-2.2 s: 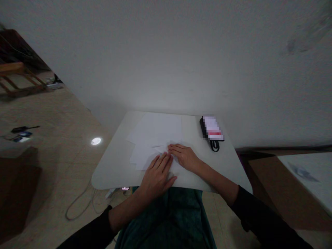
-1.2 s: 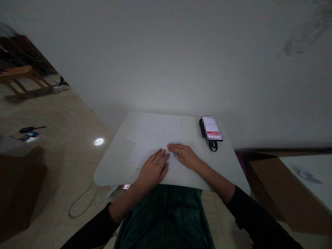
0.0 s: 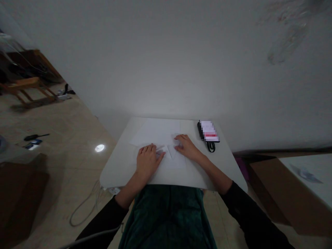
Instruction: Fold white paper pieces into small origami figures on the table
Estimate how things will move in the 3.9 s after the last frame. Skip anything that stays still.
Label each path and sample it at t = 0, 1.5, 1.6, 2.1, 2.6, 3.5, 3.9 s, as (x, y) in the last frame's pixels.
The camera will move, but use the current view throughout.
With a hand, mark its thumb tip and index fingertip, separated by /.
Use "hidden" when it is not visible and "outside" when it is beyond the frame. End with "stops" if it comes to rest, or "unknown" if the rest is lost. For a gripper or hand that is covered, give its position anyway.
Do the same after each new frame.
left hand: (164, 154)/(157, 146) (167, 154)/(163, 143) (167, 153)/(164, 143) (165, 146)/(155, 131) (168, 146)/(167, 145) (169, 152)/(168, 151) (168, 149)/(167, 148)
right hand: (176, 147)/(174, 141) (174, 148)/(175, 141) (174, 149)/(174, 139) (175, 142)/(175, 146) (177, 140)/(176, 143) (178, 149)/(175, 148) (176, 145)/(176, 142)

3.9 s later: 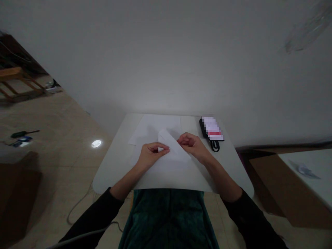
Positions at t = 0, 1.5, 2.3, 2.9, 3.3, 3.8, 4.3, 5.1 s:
folded white origami paper: (173, 147) (171, 155) (169, 157) (171, 158) (171, 157) (171, 152) (170, 151) (169, 141)
left hand: (169, 150)/(168, 149) (162, 157)/(171, 153) (173, 163)/(161, 146) (180, 172)/(177, 152) (169, 154)/(162, 144) (167, 151)/(162, 131) (165, 156)/(167, 135) (171, 144)/(165, 144)
right hand: (179, 146)/(179, 143) (180, 163)/(172, 157) (179, 167)/(174, 156) (180, 167)/(174, 156) (186, 166)/(179, 158) (182, 156)/(184, 152) (173, 160)/(177, 145) (170, 141)/(170, 135)

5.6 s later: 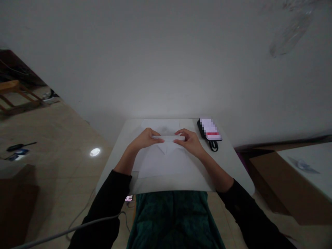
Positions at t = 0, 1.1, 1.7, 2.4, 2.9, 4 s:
folded white origami paper: (168, 143) (173, 145) (175, 144) (176, 147) (177, 148) (176, 143)
left hand: (164, 141)/(161, 144) (168, 153)/(169, 152) (166, 150)/(172, 148) (171, 164)/(178, 149) (171, 167)/(177, 150) (170, 150)/(173, 148)
right hand: (173, 141)/(175, 135) (182, 148)/(180, 145) (184, 145)/(183, 141) (180, 152)/(177, 149) (184, 156)/(180, 151) (187, 151)/(184, 152)

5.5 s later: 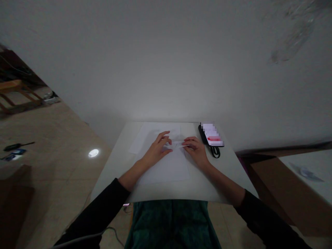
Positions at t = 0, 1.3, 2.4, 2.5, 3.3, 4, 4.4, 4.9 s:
folded white origami paper: (176, 145) (174, 141) (175, 140) (175, 140) (176, 141) (177, 138) stops
left hand: (172, 150)/(173, 145) (169, 144)/(167, 143) (170, 145)/(168, 144) (170, 145)/(168, 144) (172, 144)/(169, 144) (165, 138)/(166, 141) (164, 136)/(165, 138) (164, 138)/(160, 135)
right hand: (184, 146)/(182, 145) (190, 141)/(188, 144) (188, 143)/(184, 145) (188, 143)/(185, 145) (187, 143)/(187, 142) (188, 142)/(189, 142) stops

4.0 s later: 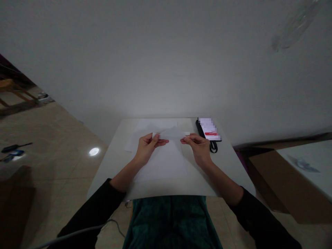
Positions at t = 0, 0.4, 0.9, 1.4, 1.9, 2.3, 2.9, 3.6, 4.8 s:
folded white origami paper: (173, 134) (173, 134) (173, 133) (172, 133) (173, 134) (172, 132) (168, 134) (163, 135) (164, 140)
left hand: (160, 135)/(161, 138) (158, 133)/(161, 135) (158, 135)/(155, 132) (159, 136)/(159, 135) (161, 136)/(160, 135) (161, 135)/(159, 133) (165, 134)/(166, 138) (169, 137)/(170, 148) (175, 143)/(170, 157)
right hand: (184, 139)/(185, 138) (186, 138)/(185, 138) (186, 138)/(186, 138) (186, 139)/(186, 138) (186, 138)/(186, 137) (185, 138)/(189, 133) (181, 140)/(184, 140) (179, 143)/(179, 141) (176, 146)/(177, 147)

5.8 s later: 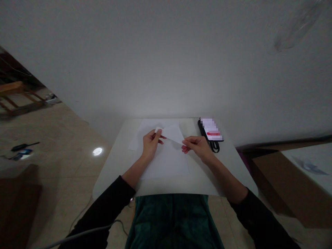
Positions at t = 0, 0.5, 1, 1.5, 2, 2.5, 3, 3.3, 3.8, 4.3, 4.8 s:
folded white origami paper: (173, 135) (176, 132) (176, 132) (174, 135) (174, 137) (177, 136) (178, 135) (173, 139) (177, 144) stops
left hand: (162, 130)/(163, 131) (164, 132)/(161, 131) (164, 133)/(164, 131) (165, 135)/(163, 135) (167, 137)/(164, 141) (169, 138)/(167, 141) (174, 145)/(167, 126) (175, 144)/(173, 128) (180, 150)/(177, 136) (176, 148)/(177, 132) (173, 144)/(175, 130)
right hand: (183, 142)/(183, 144) (186, 139)/(186, 141) (188, 138)/(188, 138) (184, 140)/(184, 143) (184, 140)/(185, 145) (187, 137)/(186, 142) (189, 135)/(189, 138) (178, 143)/(176, 147) (177, 146)/(179, 142) (180, 147)/(177, 139) (184, 142)/(179, 137)

